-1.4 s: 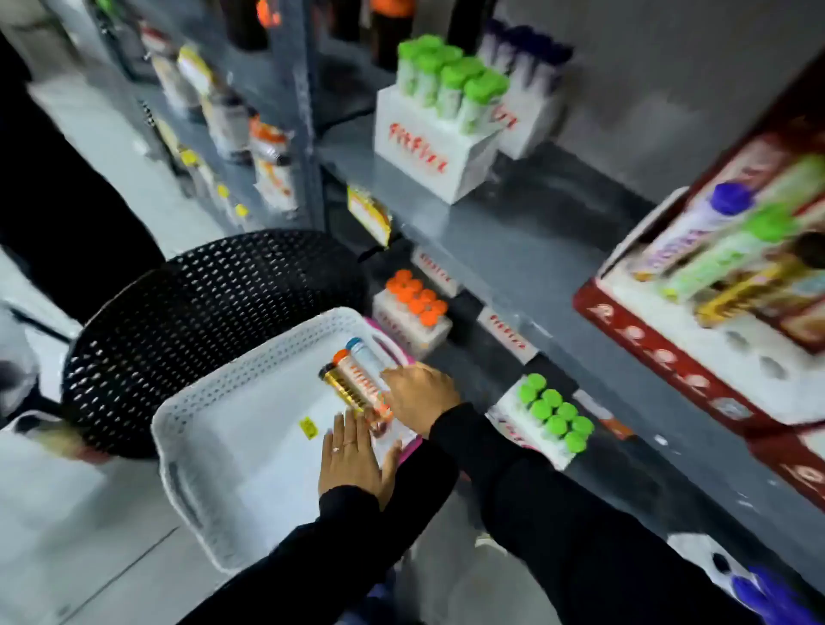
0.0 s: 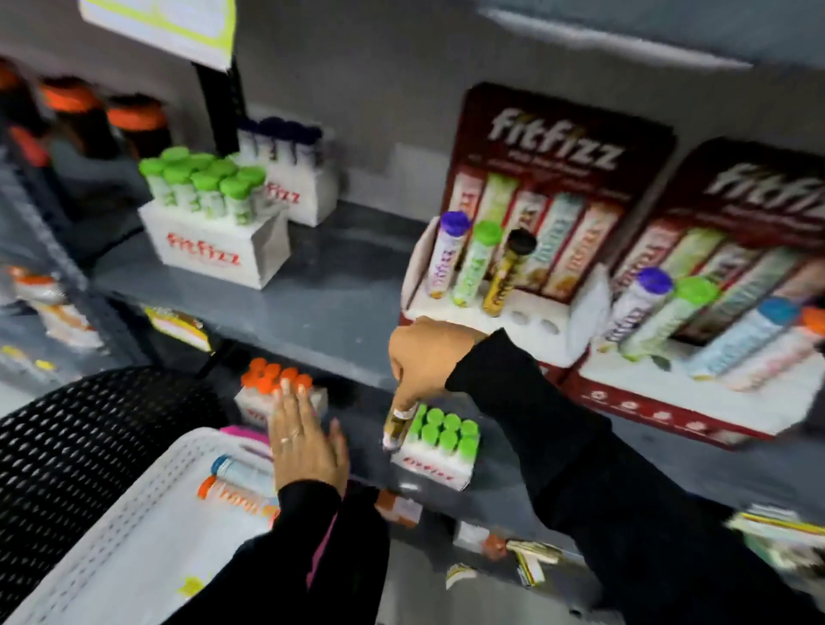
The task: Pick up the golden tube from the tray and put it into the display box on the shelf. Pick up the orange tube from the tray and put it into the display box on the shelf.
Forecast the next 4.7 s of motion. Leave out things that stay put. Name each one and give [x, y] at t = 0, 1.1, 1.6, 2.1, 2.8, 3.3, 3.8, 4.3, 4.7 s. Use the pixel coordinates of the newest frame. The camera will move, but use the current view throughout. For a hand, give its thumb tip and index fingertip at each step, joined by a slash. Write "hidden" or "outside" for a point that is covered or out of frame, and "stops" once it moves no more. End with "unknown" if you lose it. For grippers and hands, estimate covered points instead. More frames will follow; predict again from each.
golden tube with black cap: [397, 428] [690, 367] [707, 345] [697, 345] hidden hidden hidden [700, 326] [700, 326]
orange-capped fitfizz tube: [239, 500] [239, 500] [239, 500] [239, 500] [239, 500] [210, 517] [272, 474] [415, 370] [523, 356]
left hand: [331, 424]/[300, 395] [427, 360]/[390, 328] [426, 360]/[391, 329] [427, 361]/[391, 328] [283, 574]/[255, 613] [285, 583]/[245, 584] [279, 568]/[241, 555] [363, 370]/[334, 348] [398, 361]/[366, 329]
right hand: [393, 406]/[423, 386] [717, 308]/[733, 317] [757, 314]/[755, 318] [759, 299]/[740, 295] [253, 460]/[250, 462] [224, 522]/[223, 499] [247, 465]/[271, 468] [425, 351]/[404, 342] [538, 315]/[511, 300]

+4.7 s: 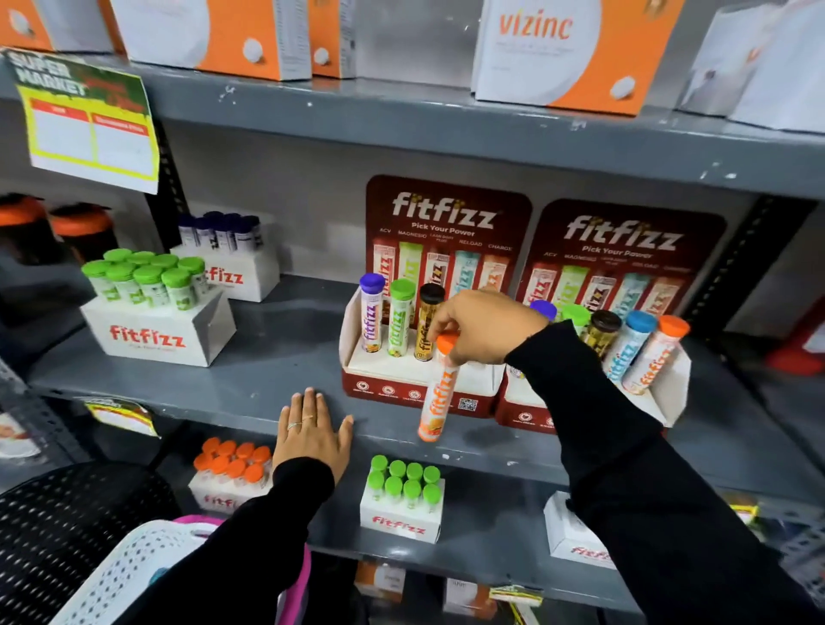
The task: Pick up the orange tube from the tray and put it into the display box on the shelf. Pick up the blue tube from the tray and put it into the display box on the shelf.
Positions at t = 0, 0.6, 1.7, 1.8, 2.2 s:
orange-capped fitfizz tube: [438, 388] [486, 341] [480, 326] [480, 326] hidden
left hand: [346, 413]/[314, 387] [347, 413]/[316, 387] [337, 425]/[300, 415] [315, 464]/[281, 453] outside
right hand: [448, 351]/[427, 342] [507, 305]/[486, 300] [443, 320]/[420, 276] [370, 354]/[342, 327] [216, 554]/[207, 556]

